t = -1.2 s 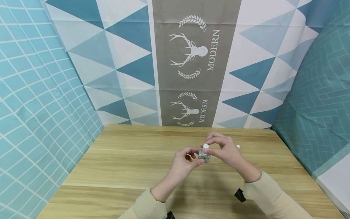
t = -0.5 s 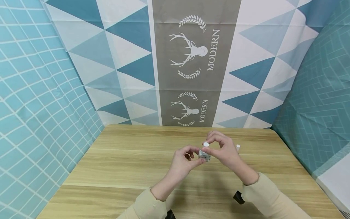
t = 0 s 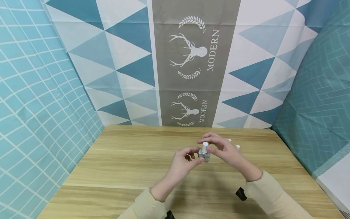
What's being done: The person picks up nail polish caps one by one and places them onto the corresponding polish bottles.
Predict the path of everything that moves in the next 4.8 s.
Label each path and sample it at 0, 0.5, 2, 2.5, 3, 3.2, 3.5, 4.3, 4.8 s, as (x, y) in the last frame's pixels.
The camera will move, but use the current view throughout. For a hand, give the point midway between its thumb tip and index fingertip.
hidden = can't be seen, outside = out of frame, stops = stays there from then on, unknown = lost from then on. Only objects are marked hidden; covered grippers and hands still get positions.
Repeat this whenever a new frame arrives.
right hand: (200, 147) (201, 150) (199, 149) (199, 149) (199, 152) (199, 151) (199, 150) (200, 149) (208, 147)

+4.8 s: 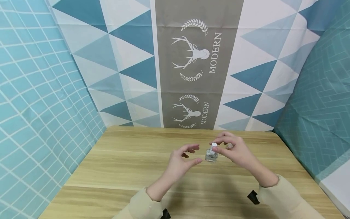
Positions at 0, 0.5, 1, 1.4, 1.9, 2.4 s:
clear nail polish bottle with white cap: (212, 154) (220, 153) (226, 153) (227, 155) (225, 158) (225, 160)
left hand: (199, 153) (184, 151) (171, 154) (167, 157) (167, 158) (170, 158)
right hand: (210, 148) (218, 148) (224, 148) (226, 151) (224, 153) (224, 156)

